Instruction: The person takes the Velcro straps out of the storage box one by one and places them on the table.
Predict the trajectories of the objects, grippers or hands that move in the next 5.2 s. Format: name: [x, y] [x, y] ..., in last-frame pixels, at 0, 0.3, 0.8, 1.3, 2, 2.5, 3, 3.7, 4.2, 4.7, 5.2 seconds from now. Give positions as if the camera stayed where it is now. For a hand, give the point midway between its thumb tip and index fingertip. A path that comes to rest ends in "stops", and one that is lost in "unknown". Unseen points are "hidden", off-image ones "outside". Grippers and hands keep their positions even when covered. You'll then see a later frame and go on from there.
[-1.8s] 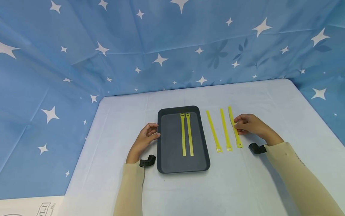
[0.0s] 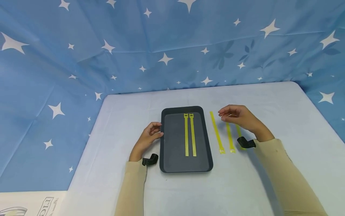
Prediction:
yellow Velcro strap: [187, 134] [187, 134] [187, 134] [187, 134] [187, 134] [187, 134] [187, 134] [187, 135] [186, 135] [179, 126] [187, 109]
right hand: [224, 117] [219, 116] [211, 115] [206, 115] [199, 118] [195, 121] [193, 124] [189, 127] [187, 128] [185, 122] [192, 112]

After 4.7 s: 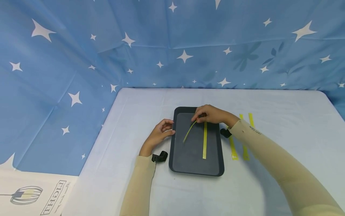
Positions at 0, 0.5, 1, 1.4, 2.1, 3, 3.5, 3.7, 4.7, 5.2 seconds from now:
yellow Velcro strap: [191, 127] [202, 110] [218, 105] [231, 107] [253, 115] [272, 128] [272, 137] [273, 139] [268, 128] [268, 128]
right hand: [198, 122] [207, 113] [220, 107] [232, 108] [251, 115] [267, 127] [267, 134] [268, 136] [251, 120] [235, 117]

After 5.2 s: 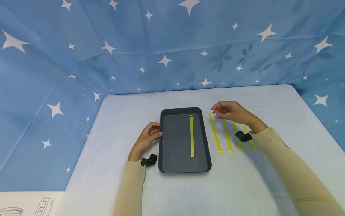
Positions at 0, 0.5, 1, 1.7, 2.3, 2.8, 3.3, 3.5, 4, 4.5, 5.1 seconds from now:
yellow Velcro strap: [192, 136] [192, 136] [192, 136] [192, 136] [191, 136] [180, 127] [187, 113] [191, 112] [201, 111] [213, 111] [223, 111]
right hand: [217, 114] [205, 117] [199, 124] [193, 128] [194, 130] [188, 125] [191, 117] [194, 115] [203, 112] [215, 112] [225, 113]

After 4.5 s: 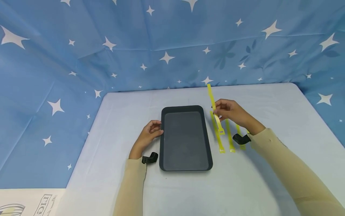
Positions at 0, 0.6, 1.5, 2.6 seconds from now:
yellow Velcro strap: [215, 109] [225, 109] [242, 114] [256, 124]
right hand: [217, 111] [227, 111] [244, 114] [257, 122]

